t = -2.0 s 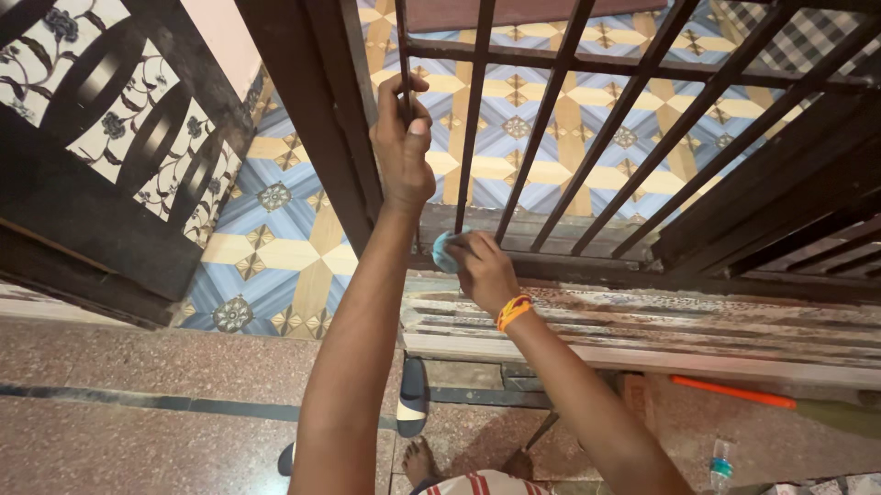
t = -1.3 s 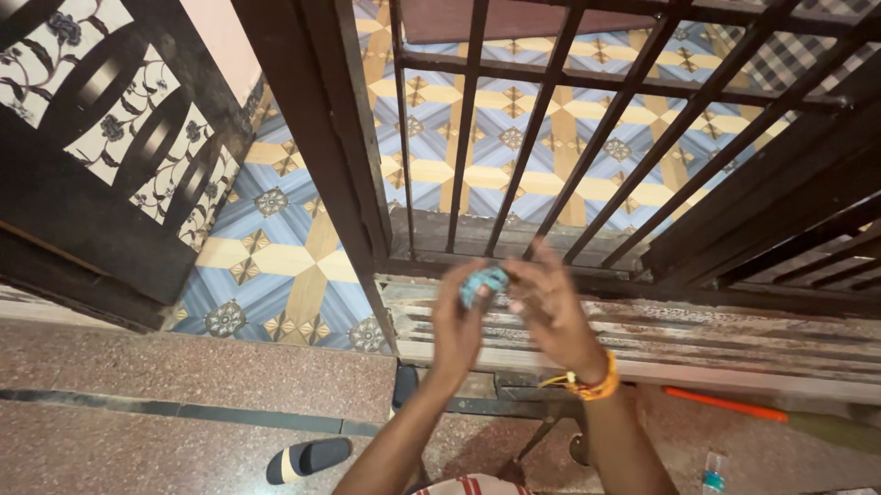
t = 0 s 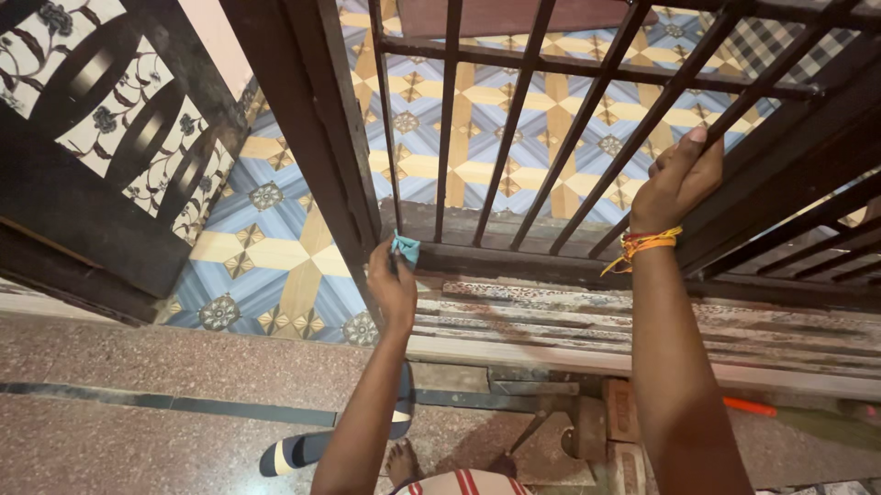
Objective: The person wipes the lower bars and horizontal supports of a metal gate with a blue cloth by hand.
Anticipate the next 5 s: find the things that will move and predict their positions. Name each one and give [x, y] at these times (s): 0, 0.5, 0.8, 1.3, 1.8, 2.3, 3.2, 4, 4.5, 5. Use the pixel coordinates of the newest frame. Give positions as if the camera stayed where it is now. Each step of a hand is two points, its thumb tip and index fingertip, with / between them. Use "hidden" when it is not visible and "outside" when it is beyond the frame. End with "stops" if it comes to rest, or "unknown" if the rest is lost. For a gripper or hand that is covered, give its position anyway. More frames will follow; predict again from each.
blue cloth: [406, 249] [402, 151] [401, 166] [404, 229] [429, 223] [423, 233] [445, 233] [456, 137] [459, 251] [492, 166]
left hand: [394, 251]/[391, 235] [395, 147]/[379, 130] [405, 168]/[385, 165] [405, 233]/[393, 231] [424, 234]/[427, 213] [420, 237]/[414, 220] [445, 241]/[441, 231] [459, 149]/[453, 133] [452, 271]/[459, 250] [494, 179]/[481, 149]
right hand: [702, 129]/[678, 144] [705, 135]/[679, 148] [704, 132]/[680, 145] [701, 135]/[679, 133] [702, 135]/[681, 137] [703, 137]/[682, 136] [704, 137]/[684, 131] [707, 141]/[682, 139] [706, 141]/[689, 130] [708, 142]/[683, 136]

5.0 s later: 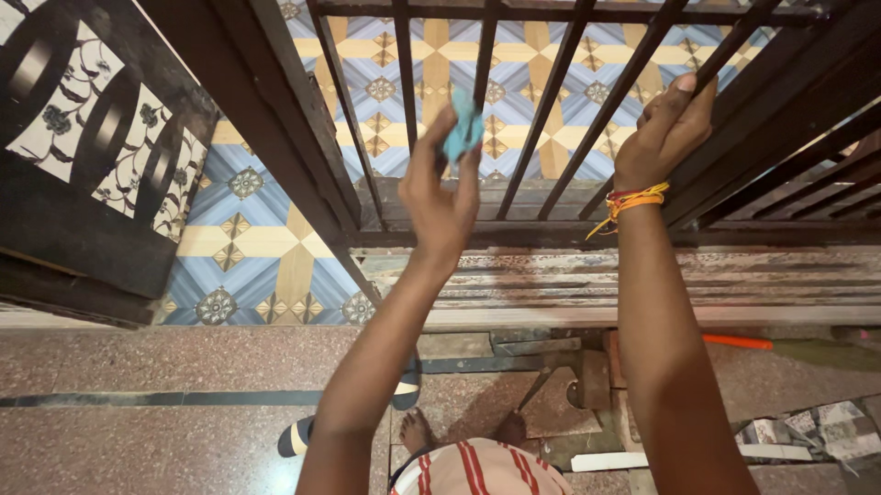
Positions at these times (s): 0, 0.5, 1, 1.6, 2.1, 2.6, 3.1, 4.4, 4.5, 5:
blue cloth: [463, 128] [485, 175] [470, 203] [482, 137] [469, 221] [425, 84] [435, 219] [463, 220] [465, 209] [553, 67]
left hand: [467, 142]/[449, 110] [479, 189]/[487, 173] [462, 220]/[469, 197] [469, 160]/[480, 130] [451, 239]/[464, 219] [425, 99]/[427, 78] [428, 235]/[434, 214] [452, 241]/[455, 218] [455, 227]/[458, 205] [551, 93]/[538, 49]

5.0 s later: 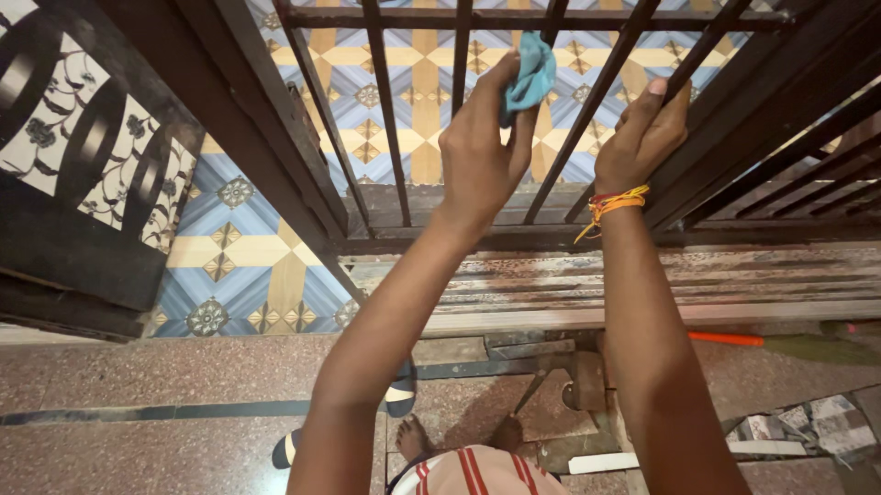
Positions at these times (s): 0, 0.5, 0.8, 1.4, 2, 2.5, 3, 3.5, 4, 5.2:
blue cloth: [530, 76] [492, 225] [501, 196] [517, 178] [496, 209] [531, 118] [505, 226] [600, 121] [551, 212] [560, 205]
left hand: [530, 100]/[515, 59] [487, 233]/[485, 208] [501, 203]/[493, 181] [508, 191]/[502, 155] [497, 217]/[491, 192] [530, 127]/[518, 100] [499, 236]/[498, 211] [588, 140]/[590, 92] [539, 226]/[544, 190] [544, 221]/[548, 182]
right hand: [660, 82]/[642, 83] [664, 83]/[645, 88] [665, 85]/[646, 83] [671, 83]/[650, 90] [670, 88]/[650, 83] [670, 85]/[649, 88] [676, 83]/[651, 91] [674, 85]/[656, 88] [678, 86]/[654, 95] [682, 87]/[657, 92]

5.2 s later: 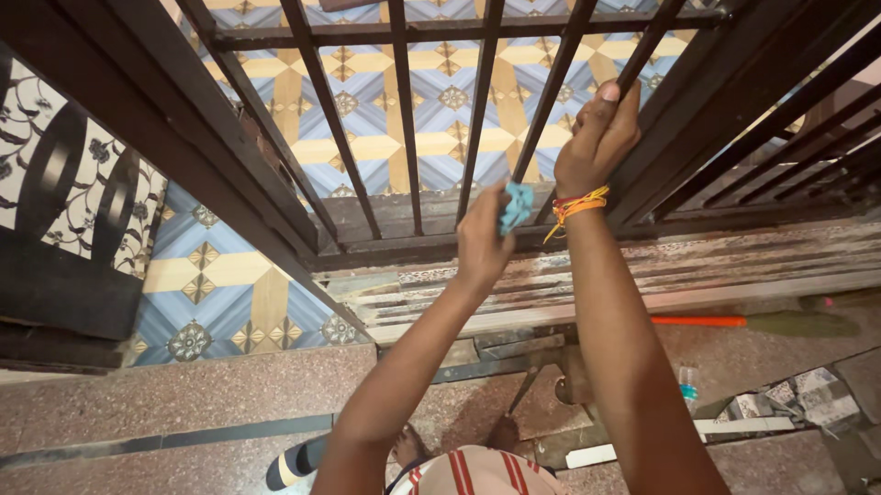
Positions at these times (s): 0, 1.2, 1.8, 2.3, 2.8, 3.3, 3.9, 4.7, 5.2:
blue cloth: [516, 206] [653, 53] [544, 215] [623, 68] [533, 222] [695, 83] [575, 211] [609, 175] [608, 201]
left hand: [503, 222]/[502, 184] [331, 143]/[240, 108] [311, 89]/[233, 59] [309, 92]/[212, 55] [307, 93]/[223, 53] [307, 96]/[224, 56] stops
right hand: [614, 85]/[594, 90] [648, 76]/[682, 33] [540, 217]/[558, 209] [622, 66]/[667, 40] [533, 220]/[554, 207] [704, 90]/[742, 63] [578, 214]/[592, 207] [619, 170]/[640, 147] [617, 215]/[611, 191]

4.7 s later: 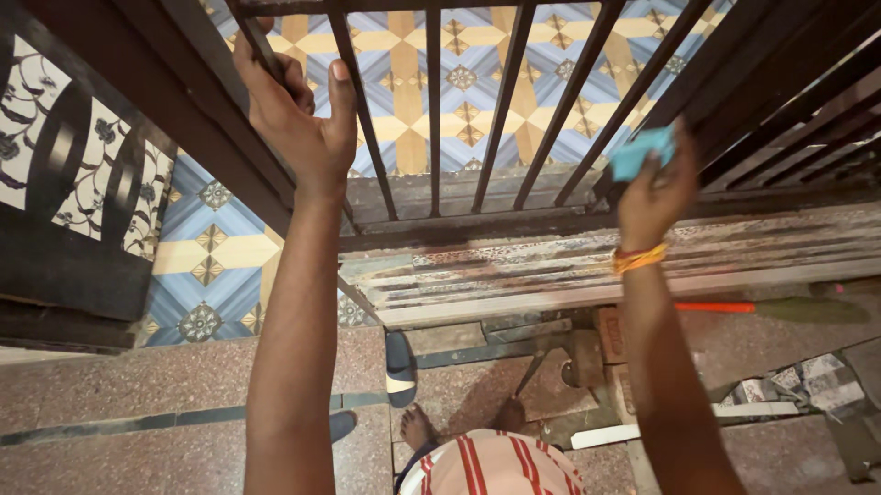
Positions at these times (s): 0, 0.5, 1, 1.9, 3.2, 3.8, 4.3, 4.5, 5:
blue cloth: [643, 153] [639, 180] [781, 60] [517, 235] [358, 238] [582, 203] [661, 46] [618, 111] [555, 197]
left hand: [341, 60]/[258, 23] [340, 61]/[258, 23] [341, 63]/[265, 29] [337, 63]/[244, 26] [332, 63]/[248, 20] [337, 55]/[259, 23] [331, 58]/[240, 20] [334, 60]/[251, 18] [328, 57]/[252, 15]
right hand: [654, 147]/[678, 122] [648, 195]/[643, 169] [811, 67]/[810, 23] [522, 232]/[526, 216] [372, 248]/[359, 237] [589, 210]/[598, 197] [670, 37]/[703, 19] [625, 105]/[644, 98] [562, 199]/[573, 191]

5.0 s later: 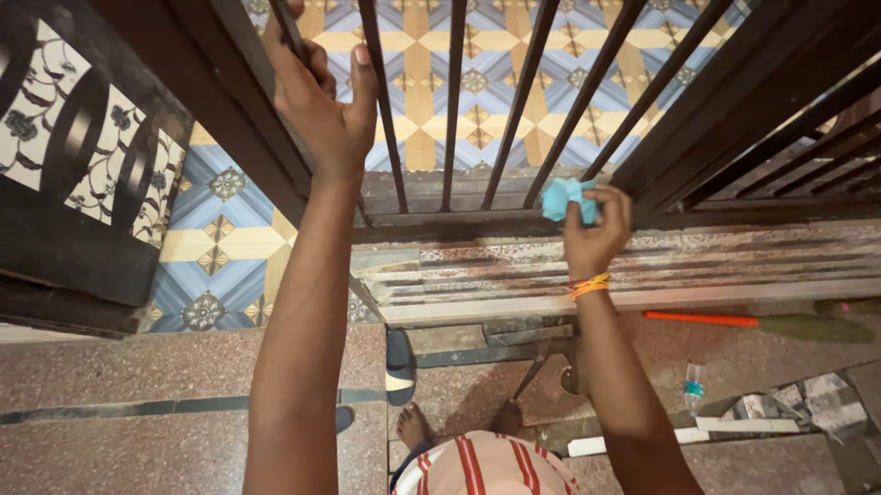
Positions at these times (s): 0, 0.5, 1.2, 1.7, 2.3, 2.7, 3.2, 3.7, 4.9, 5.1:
blue cloth: [569, 201] [669, 66] [536, 172] [572, 104] [492, 181] [525, 41] [478, 212] [442, 93] [434, 53] [343, 27]
left hand: [360, 47]/[290, 1] [360, 44]/outside [371, 52]/[289, 5] [369, 54]/[288, 10] [368, 50]/[286, 7] [369, 52]/[289, 8] [371, 54]/[288, 8] [375, 54]/[290, 7] [304, 81]/outside [309, 87]/[287, 0]
right hand: [575, 203]/[587, 195] [671, 68]/[698, 53] [537, 174]/[545, 164] [575, 105]/[589, 92] [496, 182]/[506, 171] [535, 42]/[558, 25] [484, 212]/[493, 204] [445, 95]/[460, 78] [435, 74]/[442, 49] [351, 60]/[334, 28]

